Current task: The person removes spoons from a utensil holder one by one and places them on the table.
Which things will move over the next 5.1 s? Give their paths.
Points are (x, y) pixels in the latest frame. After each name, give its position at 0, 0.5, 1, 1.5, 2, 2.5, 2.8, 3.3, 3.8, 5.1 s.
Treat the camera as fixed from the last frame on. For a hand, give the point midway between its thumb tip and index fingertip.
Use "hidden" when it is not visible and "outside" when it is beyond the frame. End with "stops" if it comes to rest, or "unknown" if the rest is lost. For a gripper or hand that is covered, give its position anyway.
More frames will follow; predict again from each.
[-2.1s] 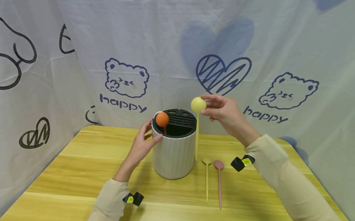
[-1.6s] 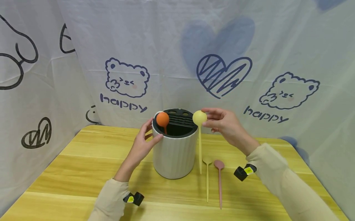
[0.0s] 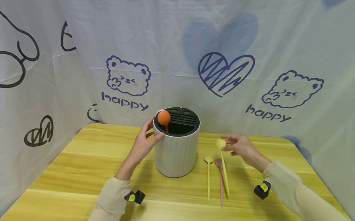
yellow spoon: (224, 162) (229, 169) (232, 174) (233, 176) (233, 179) (234, 181) stops
right hand: (218, 141) (223, 148) (226, 154) (229, 156) (228, 160) (229, 161) (229, 160) (226, 140) (207, 127) (169, 111)

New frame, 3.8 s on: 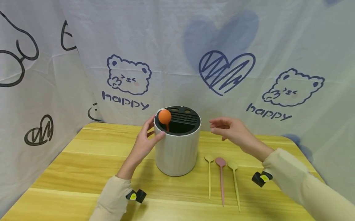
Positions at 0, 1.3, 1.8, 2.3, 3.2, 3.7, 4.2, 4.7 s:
orange spoon: (165, 119) (165, 119) (165, 118) (166, 119) (173, 118) (176, 117) (178, 113) (184, 103)
right hand: (208, 125) (170, 109) (166, 114) (168, 116) (176, 115) (179, 115) (179, 107) (186, 95)

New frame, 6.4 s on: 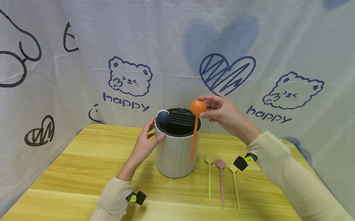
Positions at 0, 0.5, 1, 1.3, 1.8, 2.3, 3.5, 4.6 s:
orange spoon: (196, 124) (202, 140) (200, 153) (204, 160) (218, 170) (230, 173) (248, 179) (248, 183)
right hand: (197, 107) (202, 121) (200, 134) (204, 140) (214, 148) (225, 151) (239, 157) (239, 162)

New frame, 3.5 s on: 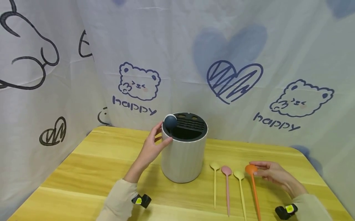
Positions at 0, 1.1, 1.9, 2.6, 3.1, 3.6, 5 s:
right hand: (245, 164) (245, 169) (245, 167) (232, 159) (220, 139) (206, 125) (174, 119)

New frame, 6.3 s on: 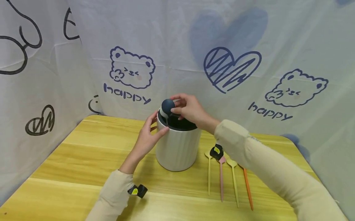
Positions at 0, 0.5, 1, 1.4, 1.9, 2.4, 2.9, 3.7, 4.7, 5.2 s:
dark blue spoon: (168, 110) (174, 105) (175, 99) (180, 89) (184, 86) (186, 102) (192, 115) (200, 135) (217, 155) (228, 164)
right hand: (169, 105) (175, 99) (177, 90) (184, 77) (189, 70) (189, 84) unknown

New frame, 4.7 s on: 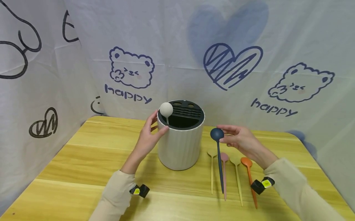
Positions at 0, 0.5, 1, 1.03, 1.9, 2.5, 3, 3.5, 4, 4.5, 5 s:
dark blue spoon: (219, 153) (231, 163) (239, 166) (240, 166) (257, 169) (261, 175) (262, 177) stops
right hand: (214, 132) (224, 141) (232, 145) (233, 145) (248, 148) (251, 153) (251, 155) (251, 158) (251, 158) (249, 149) (225, 132)

